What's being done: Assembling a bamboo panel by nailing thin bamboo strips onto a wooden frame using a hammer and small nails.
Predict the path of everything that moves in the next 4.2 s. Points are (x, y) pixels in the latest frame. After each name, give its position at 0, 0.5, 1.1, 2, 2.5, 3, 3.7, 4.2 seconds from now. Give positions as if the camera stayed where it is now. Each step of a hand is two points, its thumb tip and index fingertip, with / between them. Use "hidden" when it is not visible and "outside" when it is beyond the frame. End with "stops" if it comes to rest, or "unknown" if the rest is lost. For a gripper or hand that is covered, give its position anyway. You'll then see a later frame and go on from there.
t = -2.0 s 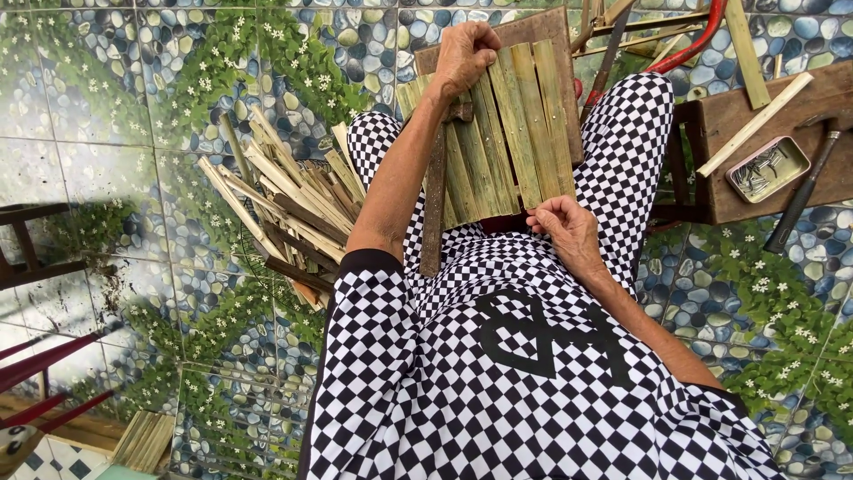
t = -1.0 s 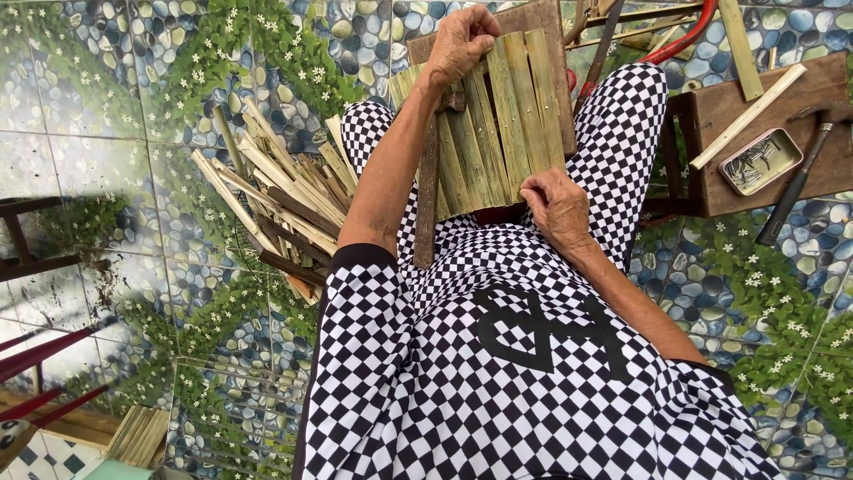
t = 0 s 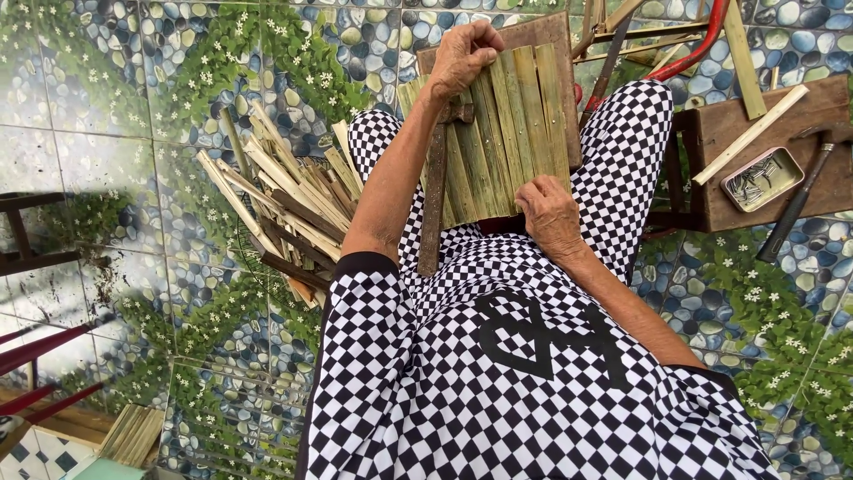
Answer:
flat greenish bamboo strip: (508, 133) (509, 132) (503, 129) (500, 122) (500, 117) (504, 134) stops
left hand: (489, 55)/(498, 52) (490, 50)/(494, 55) (470, 62)/(482, 61) (465, 51)/(485, 51) (459, 80)/(478, 74) (497, 145)/(513, 107) (523, 159)/(513, 114) (520, 158)/(511, 116)
right hand: (516, 192)/(522, 197) (517, 188)/(525, 197) (515, 185)/(520, 186) (495, 143)/(500, 144) (495, 143)/(500, 144) (496, 141)/(503, 138) (525, 153)/(529, 154) (518, 159)/(524, 160)

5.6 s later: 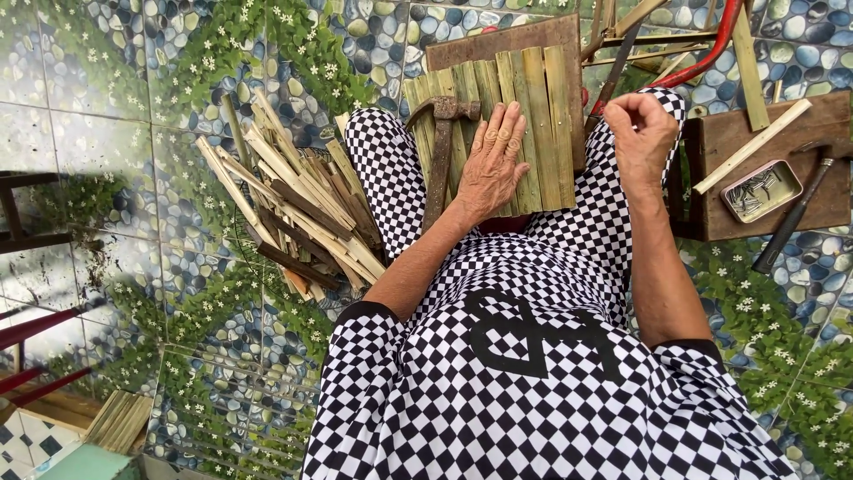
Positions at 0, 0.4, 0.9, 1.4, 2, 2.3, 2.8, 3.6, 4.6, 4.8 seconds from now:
black-handled claw hammer: (804, 199) (804, 199) (804, 199) (804, 199) (804, 199) (804, 199) (804, 199) (804, 199) outside (817, 157)
right hand: (611, 105)/(609, 106) (583, 27)/(584, 26) (555, 28)/(563, 23) (561, 30)/(568, 29) (589, 28)/(590, 22) (667, 68)/(664, 65) (770, 153)/(767, 151) (741, 149)/(735, 143) (825, 209)/(822, 219) (779, 190)/(766, 197)

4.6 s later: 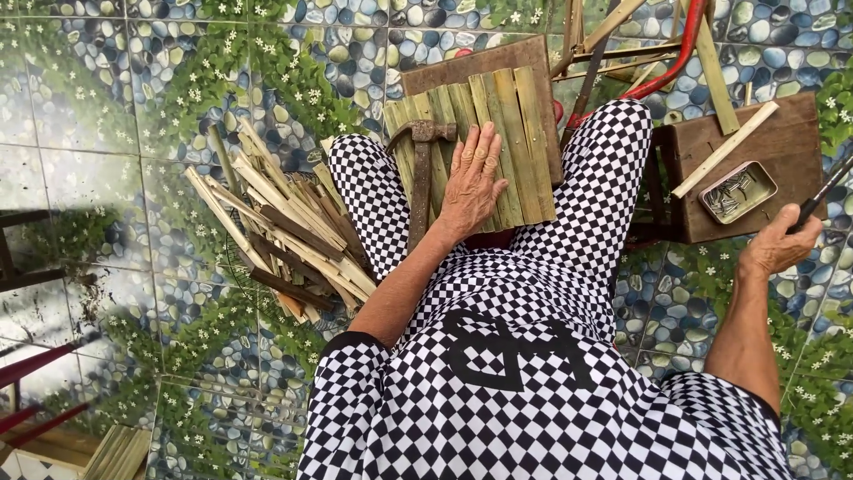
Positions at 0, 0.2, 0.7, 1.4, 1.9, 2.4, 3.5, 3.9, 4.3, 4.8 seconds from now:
black-handled claw hammer: (826, 189) (782, 158) (544, 173) (534, 194) (538, 202) (528, 199) (541, 197) (528, 198) (533, 194) (536, 193)
left hand: (507, 179)/(498, 137) (508, 176)/(497, 136) (510, 178)/(476, 126) (509, 183)/(471, 124) (509, 185)/(475, 123) (508, 187)/(475, 124) (508, 187)/(471, 126) stops
right hand: (797, 207)/(796, 216) (749, 192)/(738, 198) (553, 204)/(559, 206) (545, 225)/(555, 224) (547, 231)/(554, 227) (538, 229)/(550, 227) (551, 227)/(559, 227) (536, 227)/(549, 228) (544, 223)/(554, 225) (547, 222)/(558, 224)

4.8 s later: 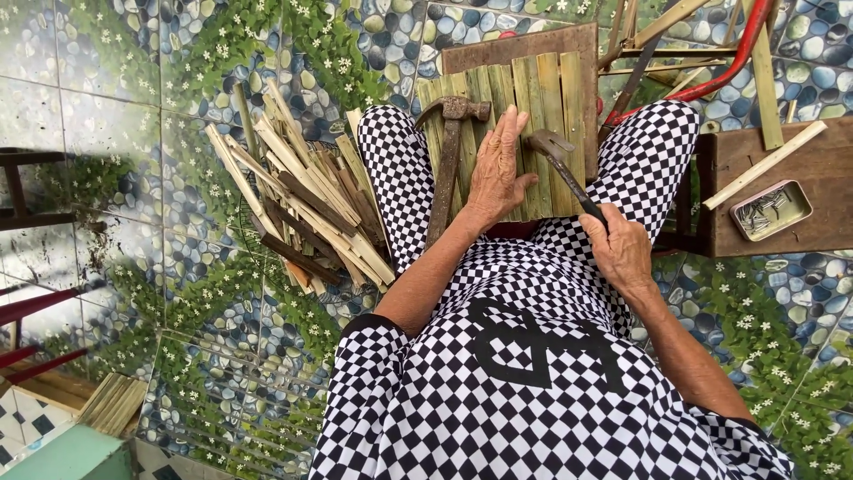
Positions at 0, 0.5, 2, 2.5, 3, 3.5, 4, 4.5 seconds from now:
black-handled claw hammer: (574, 187) (581, 182) (822, 228) (832, 262) (839, 232) (819, 215) (805, 203) (792, 209)
left hand: (541, 177)/(519, 112) (540, 180)/(521, 115) (480, 159)/(458, 124) (559, 198)/(548, 142) (556, 199)/(546, 142) (558, 199)/(548, 142) (559, 199)/(551, 143) (554, 198)/(543, 143)
right hand: (583, 217)/(593, 221) (594, 213)/(604, 216) (787, 261)/(779, 263) (792, 276)/(789, 280) (796, 256)/(806, 258) (778, 245)/(792, 243) (764, 221)/(787, 232) (757, 158)/(760, 159)

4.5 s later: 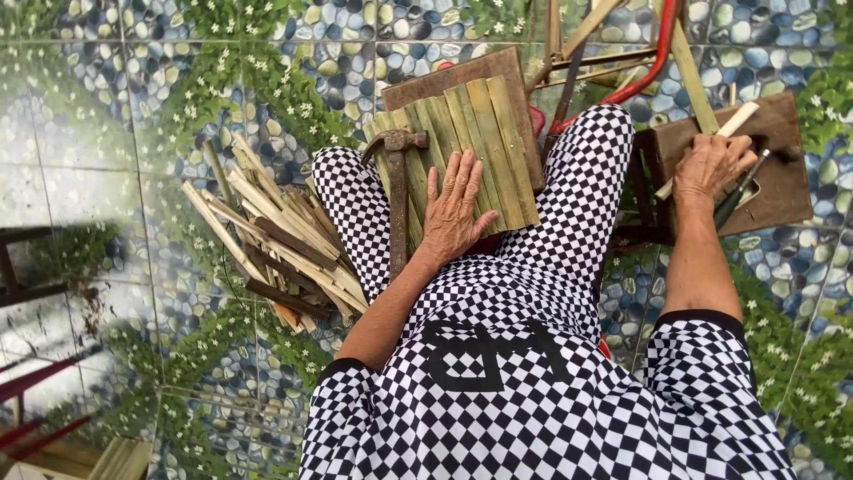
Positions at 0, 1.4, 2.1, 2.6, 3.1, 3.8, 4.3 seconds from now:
left hand: (501, 212)/(480, 162) (500, 211)/(479, 162) (495, 201)/(476, 157) (490, 175)/(464, 136) (489, 178)/(466, 138) (488, 176)/(465, 138) (472, 160)/(465, 142)
right hand: (696, 145)/(699, 146) (699, 135)/(699, 135) (479, 84)/(480, 89) (447, 99)/(455, 101) (447, 97)/(455, 102) (440, 99)/(456, 103) (448, 98)/(461, 105)

